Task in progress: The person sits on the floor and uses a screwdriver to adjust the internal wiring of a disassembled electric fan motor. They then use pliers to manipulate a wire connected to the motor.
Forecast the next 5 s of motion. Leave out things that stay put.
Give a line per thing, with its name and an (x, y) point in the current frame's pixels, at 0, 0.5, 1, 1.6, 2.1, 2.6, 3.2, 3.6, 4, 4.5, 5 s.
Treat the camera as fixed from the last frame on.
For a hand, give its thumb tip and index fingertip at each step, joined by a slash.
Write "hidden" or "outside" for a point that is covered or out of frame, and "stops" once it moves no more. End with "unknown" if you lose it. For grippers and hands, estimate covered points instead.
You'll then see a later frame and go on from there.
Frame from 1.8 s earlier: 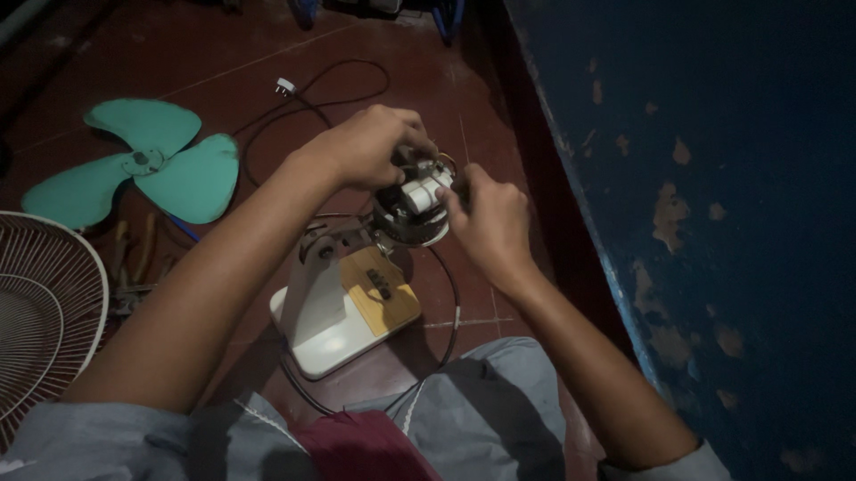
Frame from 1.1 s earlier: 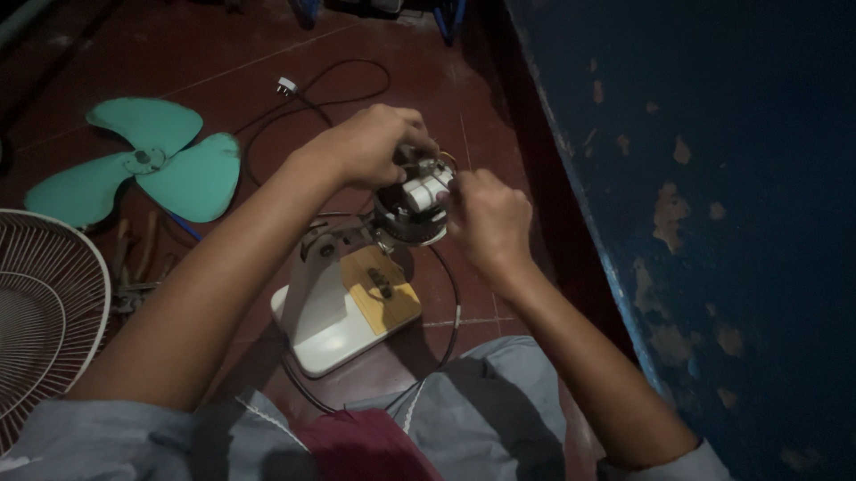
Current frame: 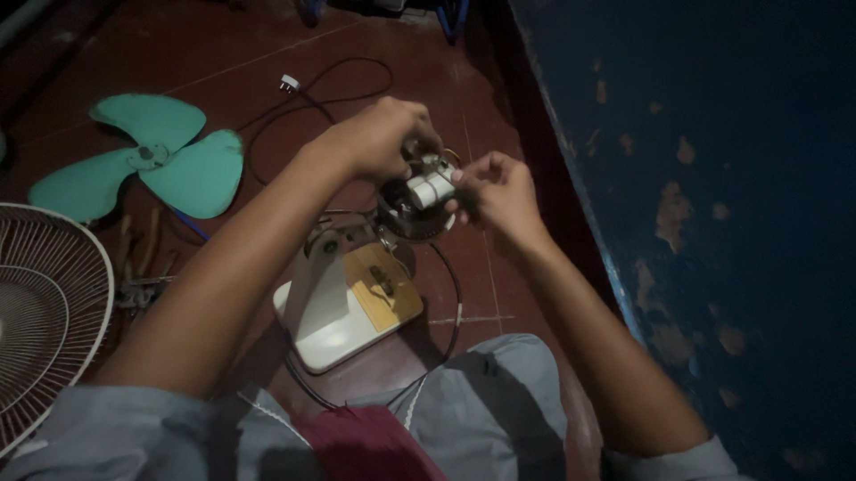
green-handled screwdriver: (463, 191) (463, 183) (461, 189) (461, 185) (455, 190) (445, 186) (471, 205) (473, 205) (482, 162) (463, 156) (460, 156)
left hand: (403, 167)/(438, 148) (402, 170)/(439, 146) (401, 169)/(439, 148) (403, 167)/(437, 140) (399, 172)/(436, 146) (402, 172)/(436, 151) (406, 172)/(439, 152) (401, 174)/(439, 148) (401, 176)/(437, 149) (408, 168)/(402, 157) (409, 159)/(407, 150)
right hand: (451, 171)/(460, 173) (453, 188)/(457, 172) (453, 197)/(469, 178) (457, 178)/(461, 173) (446, 202)/(460, 188) (457, 203)/(453, 191) (461, 185)/(464, 187) (465, 187)/(466, 188) (466, 173)/(472, 172) (446, 164)/(447, 152) (434, 158)/(435, 151)

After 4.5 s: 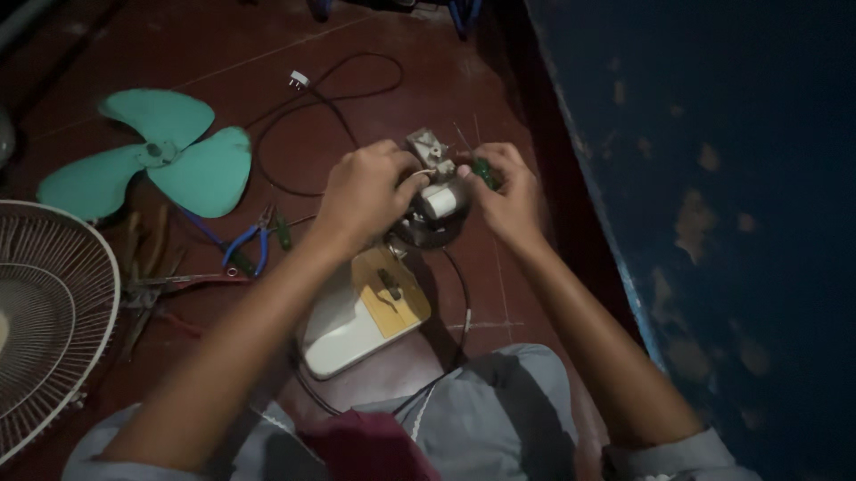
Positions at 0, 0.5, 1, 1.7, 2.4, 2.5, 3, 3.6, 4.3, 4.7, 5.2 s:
green-handled screwdriver: (480, 166) (477, 165) (473, 161) (472, 163) (469, 165) (468, 166) (467, 165) (466, 173) (436, 172) (429, 161) (428, 156)
left hand: (424, 179)/(418, 167) (425, 170)/(423, 160) (423, 173)/(421, 164) (428, 168)/(417, 167) (421, 169)/(414, 165) (414, 170)/(414, 166) (417, 176)/(399, 165) (412, 181)/(411, 167) (423, 185)/(414, 188) (416, 188)/(406, 176) (411, 175)/(411, 161)
right hand: (462, 173)/(463, 160) (450, 168)/(451, 159) (446, 167)/(446, 158) (445, 168)/(444, 162) (443, 172)/(442, 165) (442, 171)/(441, 164) (442, 167)/(442, 158) (452, 170)/(448, 154) (433, 190)/(426, 166) (436, 178)/(427, 161) (421, 166)/(426, 159)

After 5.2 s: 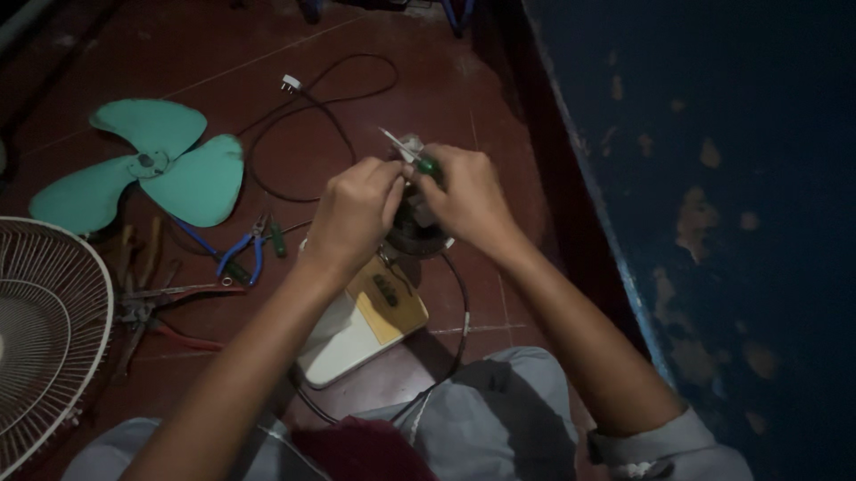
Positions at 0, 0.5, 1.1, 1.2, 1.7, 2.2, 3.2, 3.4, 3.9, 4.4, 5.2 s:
green-handled screwdriver: (420, 160) (418, 164) (437, 163) (437, 165) (436, 163) (435, 170) (461, 175) (462, 176) (461, 174) (461, 177) (454, 188)
right hand: (413, 171)/(418, 163) (421, 181)/(418, 156) (417, 175)/(417, 163) (420, 177)/(423, 166) (417, 175)/(417, 175) (430, 175)/(424, 163) (440, 179)/(439, 179) (438, 179)/(437, 179) (439, 176)/(439, 178) (440, 181)/(435, 175) (462, 182)/(446, 170)

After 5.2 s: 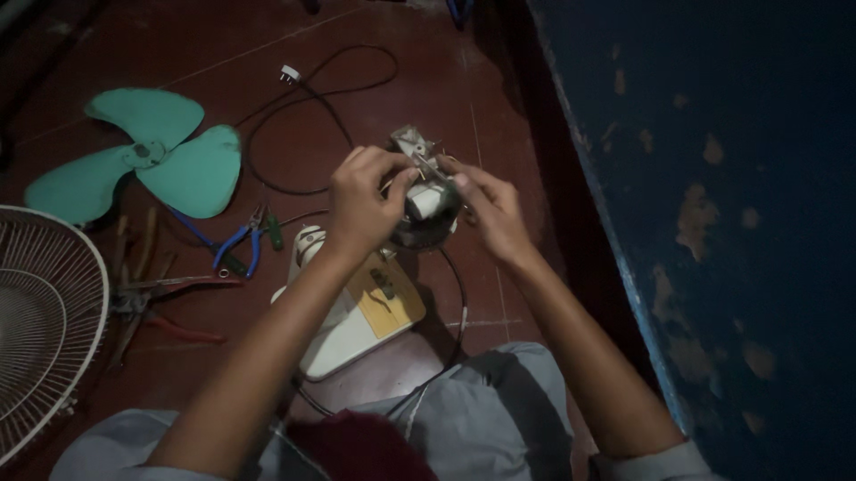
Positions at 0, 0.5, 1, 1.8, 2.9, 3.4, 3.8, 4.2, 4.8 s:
green-handled screwdriver: (452, 186) (464, 196) (462, 202) (454, 200) (477, 203) (459, 197) (482, 200) (482, 201) (458, 161)
left hand: (413, 170)/(407, 167) (416, 174)/(412, 166) (412, 186)/(445, 161) (411, 182)/(442, 153) (419, 188)/(445, 154) (412, 176)/(442, 148) (422, 183)/(422, 137) (418, 176)/(415, 160) (412, 173)/(412, 160)
right hand: (460, 179)/(444, 167) (463, 204)/(465, 192) (460, 214)/(463, 203) (463, 230)/(457, 202) (462, 194)/(463, 199) (454, 203)/(460, 192) (466, 197)/(467, 196) (462, 197)/(464, 195) (444, 169)/(439, 158)

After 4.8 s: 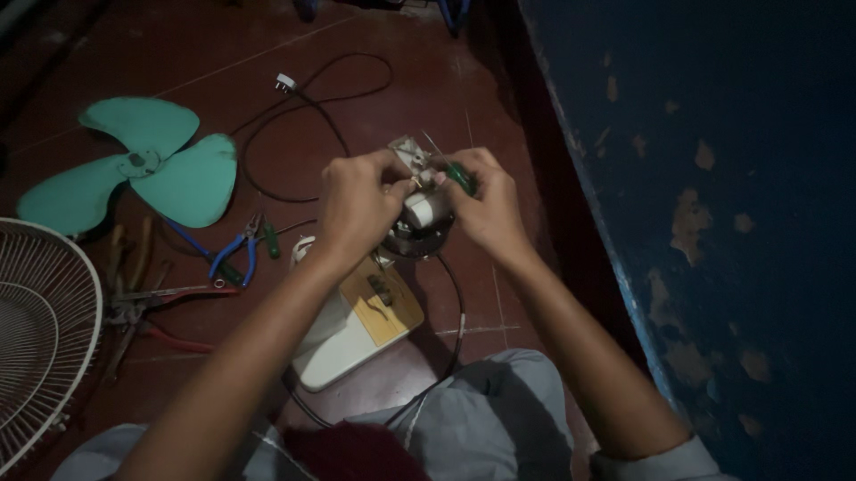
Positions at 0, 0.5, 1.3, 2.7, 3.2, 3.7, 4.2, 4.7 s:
green-handled screwdriver: (455, 170) (451, 174) (444, 180) (433, 176) (432, 180) (447, 167) (439, 172) (466, 176)
right hand: (440, 178)/(435, 167) (434, 182)/(439, 180) (416, 185)/(417, 191) (415, 176)/(417, 175) (426, 187)/(417, 169) (427, 166)/(423, 163) (421, 182)/(419, 173) (445, 179)/(445, 167)

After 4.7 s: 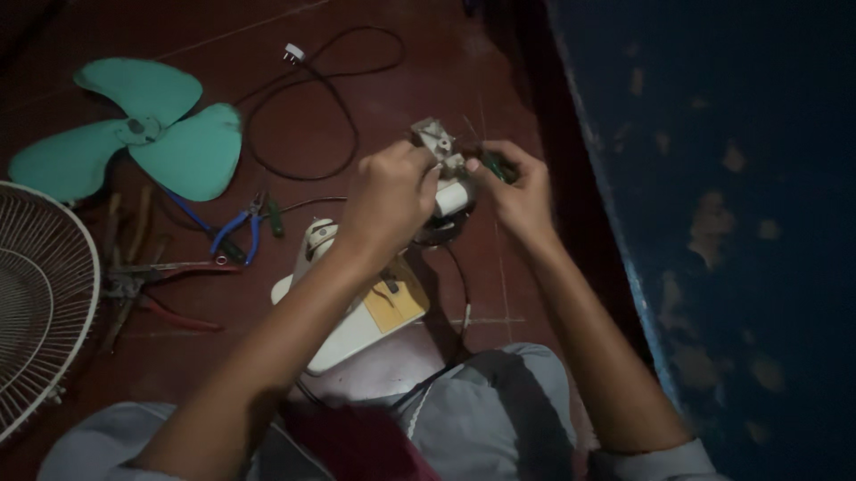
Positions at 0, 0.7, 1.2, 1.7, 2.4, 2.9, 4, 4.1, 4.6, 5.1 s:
green-handled screwdriver: (490, 160) (484, 167) (488, 167) (486, 169) (492, 171) (492, 173) (492, 175) (490, 172) (483, 167) (497, 199)
left hand: (435, 170)/(433, 164) (432, 166)/(439, 162) (438, 159)/(434, 152) (439, 168)/(438, 159) (439, 163)/(437, 155) (446, 165)/(446, 157) (439, 165)/(448, 153) (448, 165)/(450, 161) (442, 163)/(445, 137) (434, 169)/(464, 146)
right hand: (467, 162)/(468, 149) (464, 170)/(464, 154) (469, 172)/(468, 155) (466, 170)/(466, 156) (470, 171)/(471, 163) (472, 171)/(472, 168) (470, 173)/(472, 166) (471, 172)/(472, 164) (488, 172)/(480, 155) (487, 203)/(495, 197)

